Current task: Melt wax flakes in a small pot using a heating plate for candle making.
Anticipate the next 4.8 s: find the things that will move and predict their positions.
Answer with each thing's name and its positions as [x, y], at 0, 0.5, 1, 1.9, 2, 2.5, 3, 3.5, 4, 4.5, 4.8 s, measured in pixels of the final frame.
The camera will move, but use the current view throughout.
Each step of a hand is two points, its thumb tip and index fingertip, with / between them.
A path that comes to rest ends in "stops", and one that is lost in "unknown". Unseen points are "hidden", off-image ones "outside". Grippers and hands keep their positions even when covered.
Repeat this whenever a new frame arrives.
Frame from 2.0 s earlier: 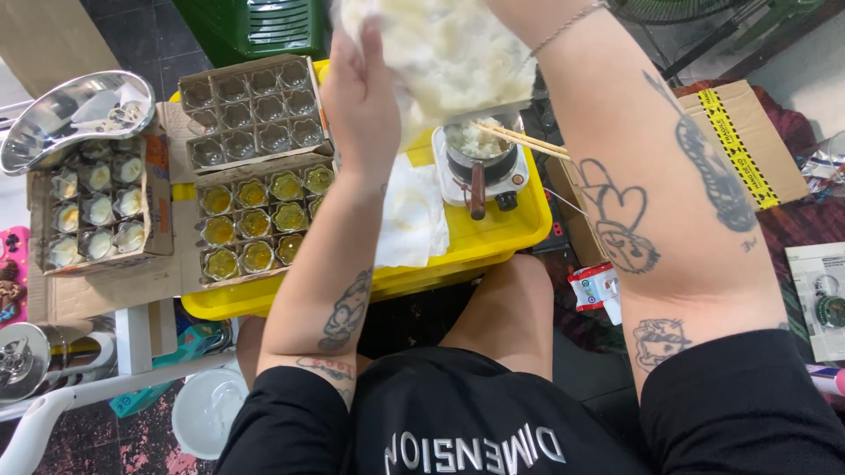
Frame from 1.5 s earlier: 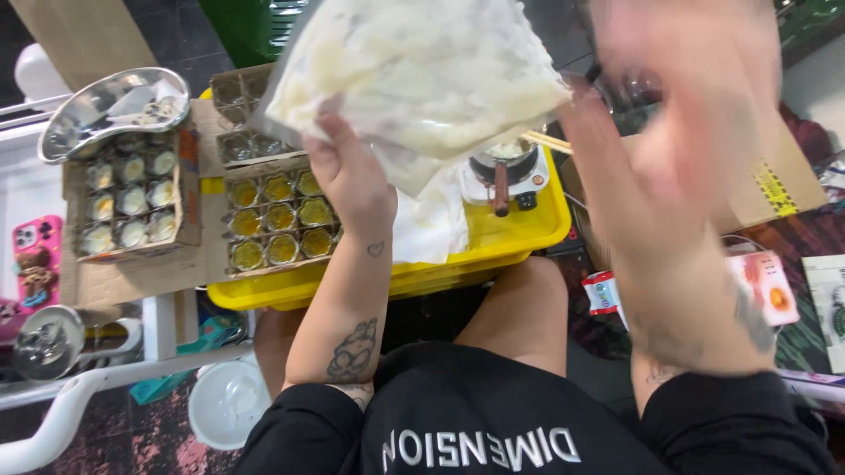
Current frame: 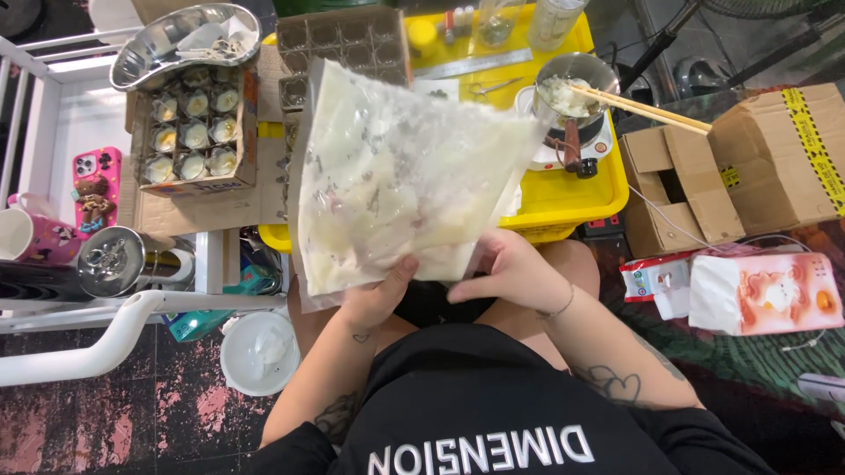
clear plastic bag of wax flakes: [403, 182] [408, 187] [428, 192] [427, 198] [432, 194] [434, 193] [454, 192] [451, 193] [460, 181] [477, 196] [495, 206]
left hand: [412, 260]/[409, 227] [455, 285]/[452, 233] [455, 279]/[462, 247] [420, 285]/[425, 214] [419, 283]/[427, 214] [417, 289]/[431, 219] [414, 286]/[424, 201] [413, 269]/[424, 213] [420, 231]/[429, 211] [461, 264]/[458, 226] [469, 267]/[466, 234]
right hand: [456, 283]/[441, 244] [476, 281]/[467, 283] [466, 280]/[451, 261] [458, 286]/[448, 282] [459, 282]/[443, 270] [471, 287]/[452, 268] [456, 275]/[444, 245] [450, 257]/[440, 231] [449, 247]/[438, 222] [461, 258]/[444, 238] [479, 255]/[472, 227]

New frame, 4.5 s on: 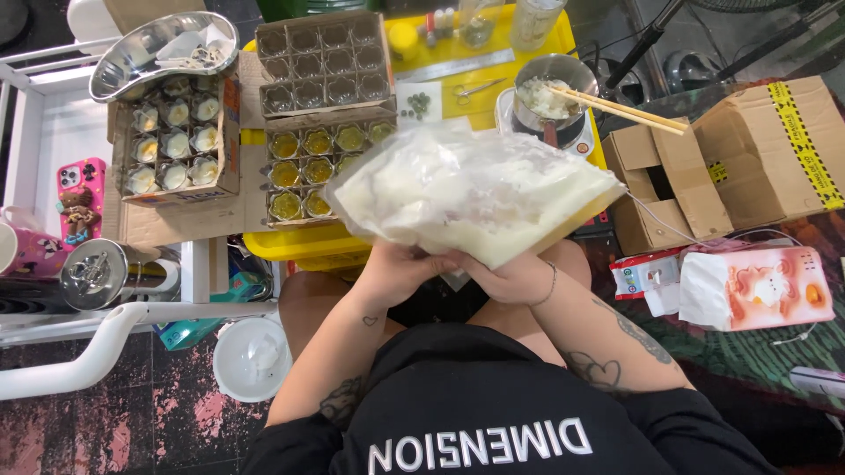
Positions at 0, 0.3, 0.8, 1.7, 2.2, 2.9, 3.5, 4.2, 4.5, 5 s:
clear plastic bag of wax flakes: [469, 191] [487, 201] [485, 206] [446, 176] [418, 172] [434, 186] [439, 203] [458, 187] [462, 178] [497, 59]
left hand: [454, 260]/[451, 222] [461, 263]/[458, 230] [465, 263]/[456, 231] [398, 249]/[411, 190] [393, 235]/[419, 192] [400, 244]/[418, 193] [459, 275]/[454, 230] [462, 268]/[462, 227] [464, 246]/[461, 196] [475, 143]/[478, 106]
right hand: [454, 254]/[436, 234] [472, 250]/[464, 223] [501, 234]/[521, 168] [490, 250]/[485, 219] [454, 269]/[453, 253] [471, 305]/[452, 233] [469, 265]/[451, 241] [528, 194]/[504, 175] [539, 171]/[517, 157] [565, 54]/[547, 68]

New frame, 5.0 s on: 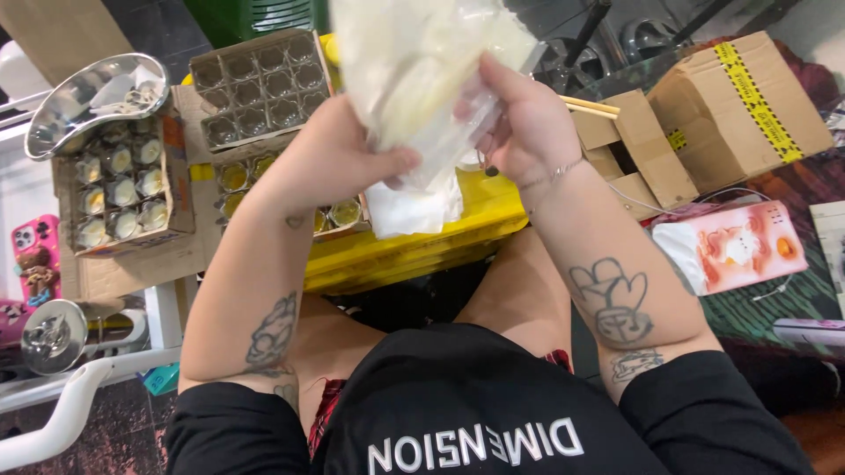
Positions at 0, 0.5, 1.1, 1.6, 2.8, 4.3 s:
clear plastic bag of wax flakes: [425, 73] [438, 54] [452, 45] [463, 47] [465, 33] [471, 23]
left hand: [415, 158]/[414, 121] [429, 118]/[433, 32] [451, 90]/[458, 15] [455, 84]/outside [449, 50]/outside [467, 35]/outside
right hand: [492, 58]/[478, 73] [493, 56]/[477, 64] [498, 56]/[486, 58] [506, 60]/[492, 63] [564, 46]/[488, 91] [492, 81]/[515, 88]

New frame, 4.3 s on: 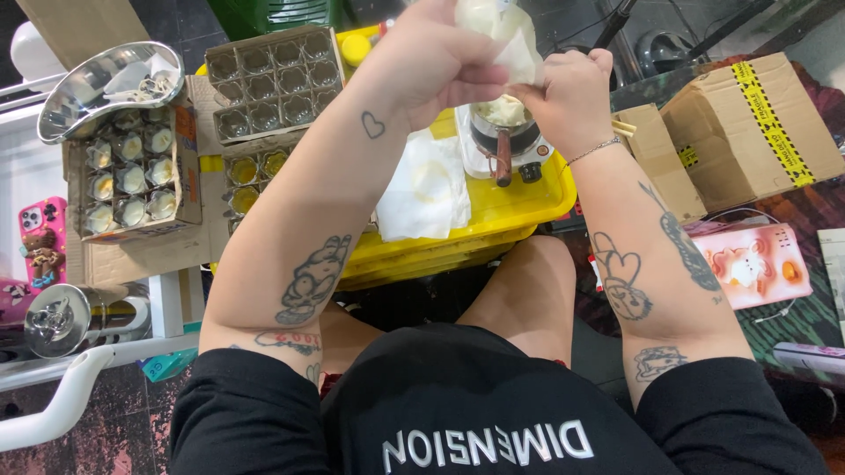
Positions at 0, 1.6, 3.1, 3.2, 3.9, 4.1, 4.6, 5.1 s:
clear plastic bag of wax flakes: [499, 33] [480, 51] [498, 49] [489, 54] [467, 76] [461, 81] [447, 95] [424, 94]
left hand: [497, 48]/[501, 7] [454, 111]/[466, 4] [452, 95]/[454, 77] [444, 98]/[442, 79] [420, 120]/[436, 48] [400, 91]/[407, 30] [423, 50]/[419, 38] [398, 62]/[382, 39]

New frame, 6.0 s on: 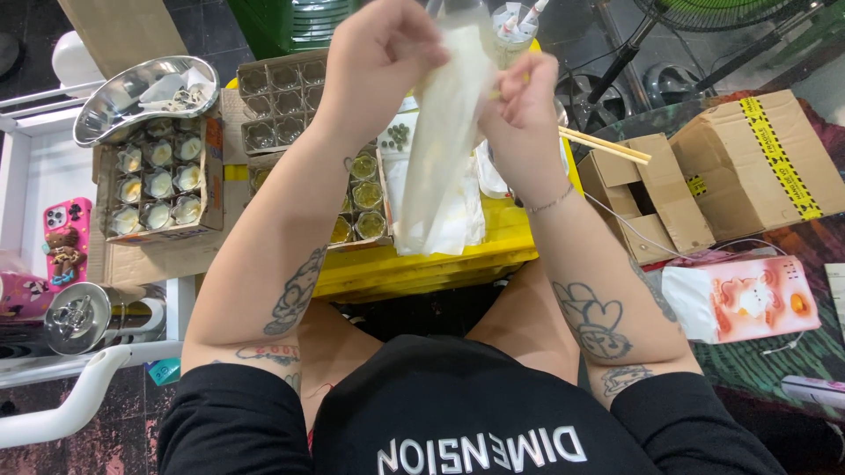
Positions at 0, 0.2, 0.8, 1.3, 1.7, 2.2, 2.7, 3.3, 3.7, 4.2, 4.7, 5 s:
clear plastic bag of wax flakes: [446, 129] [473, 118] [469, 125] [470, 113] [448, 109] [387, 146] [372, 221] [372, 223] [379, 224] [387, 226] [388, 215] [414, 179]
left hand: [444, 54]/[429, 41] [446, 29]/[437, 11] [449, 33]/[446, 15] [443, 15]/outside [361, 61]/[347, 62] [278, 176]/[271, 176] [291, 216]/[278, 221] [292, 214]/[281, 221] [287, 223]/[278, 224] [297, 225]/[287, 222] [293, 215]/[283, 218] [320, 203]/[314, 205]
right hand: [482, 111]/[500, 88] [527, 169]/[516, 146] [501, 198]/[497, 183] [516, 187]/[511, 176] [536, 168]/[592, 137] [417, 211]/[390, 177] [426, 229]/[441, 191] [457, 228]/[437, 213] [448, 230]/[445, 212] [461, 235]/[454, 219] [510, 206]/[466, 200] [420, 268]/[442, 194]

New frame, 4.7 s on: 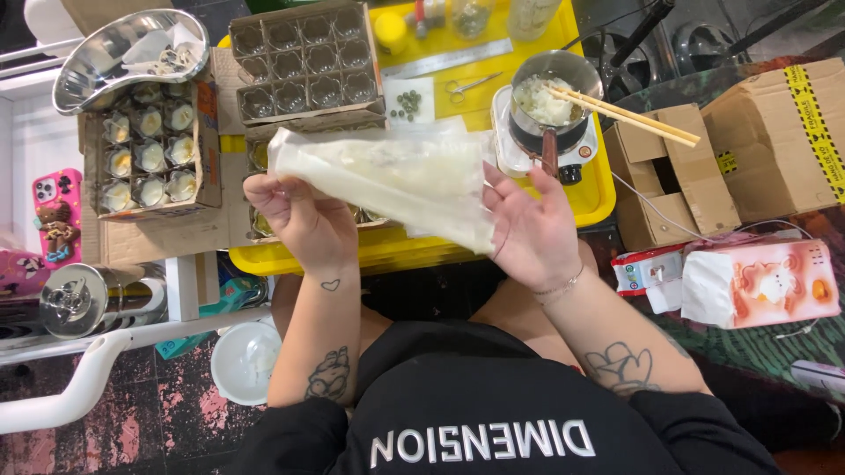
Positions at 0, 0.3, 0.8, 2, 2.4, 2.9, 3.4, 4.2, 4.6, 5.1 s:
clear plastic bag of wax flakes: [393, 182] [422, 143] [468, 121] [444, 124] [509, 116] [510, 125] [504, 106] [577, 61] [569, 45] [548, 53]
left hand: [291, 180]/[281, 184] [320, 167]/[314, 170] [376, 182]/[381, 147] [376, 199]/[391, 161] [384, 198]/[405, 183] [386, 189]/[392, 176] [355, 134]/[368, 127] outside unknown
right hand: [524, 174]/[477, 167] [427, 239]/[451, 160] [455, 159]/[466, 112] [439, 250]/[440, 195] [472, 178]/[472, 138] [460, 186]/[469, 143] [454, 198]/[453, 197] unknown

